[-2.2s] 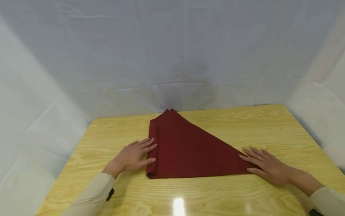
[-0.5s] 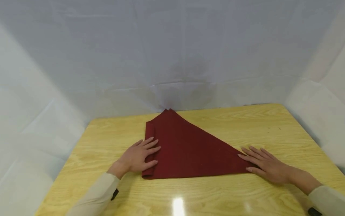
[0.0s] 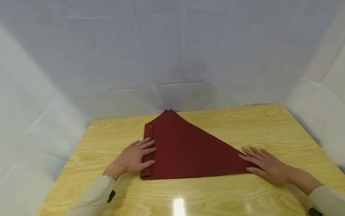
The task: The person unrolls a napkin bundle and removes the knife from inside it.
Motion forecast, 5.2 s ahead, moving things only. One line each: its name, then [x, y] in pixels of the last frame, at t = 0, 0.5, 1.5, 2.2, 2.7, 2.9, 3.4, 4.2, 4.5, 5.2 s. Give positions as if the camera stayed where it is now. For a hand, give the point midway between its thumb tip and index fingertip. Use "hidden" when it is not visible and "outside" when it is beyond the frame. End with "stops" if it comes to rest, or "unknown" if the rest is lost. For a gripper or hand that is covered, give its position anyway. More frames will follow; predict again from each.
dark red cloth napkin: [182, 152] [181, 151] [179, 152] [179, 151] [178, 152] [178, 152] [177, 152] stops
gold knife: hidden hidden [145, 131] [144, 132] [141, 133] [140, 134] [136, 134] [133, 135] [130, 139] [130, 138]
left hand: [152, 154] [146, 153] [140, 152] [148, 154] [141, 155] [139, 155] [134, 154] [128, 155] [123, 157] [134, 154]

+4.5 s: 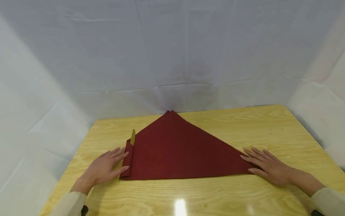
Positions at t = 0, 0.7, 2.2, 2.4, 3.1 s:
gold knife: [133, 140] [132, 139] [127, 143] [126, 143] [120, 146]
left hand: [125, 157] [136, 155] [129, 158] [127, 158] [121, 160]

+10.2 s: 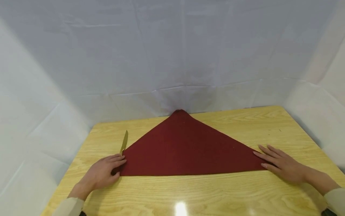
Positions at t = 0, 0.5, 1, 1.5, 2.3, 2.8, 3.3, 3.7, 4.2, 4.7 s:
gold knife: [123, 149] [121, 149] [119, 150] [116, 152] stops
left hand: [121, 163] [119, 164] [115, 165] [112, 166] [111, 166] [110, 167] [109, 167] [106, 167] [100, 170] [98, 170]

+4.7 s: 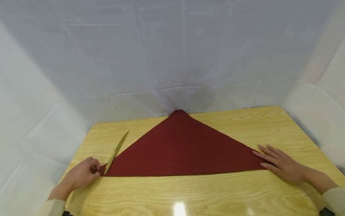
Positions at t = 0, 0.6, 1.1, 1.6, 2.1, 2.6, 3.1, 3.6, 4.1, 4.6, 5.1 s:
left hand: [97, 170] [96, 169] [95, 169] [94, 167] [93, 168] [95, 160] [104, 154] [109, 154] [110, 156] [109, 158] [109, 159]

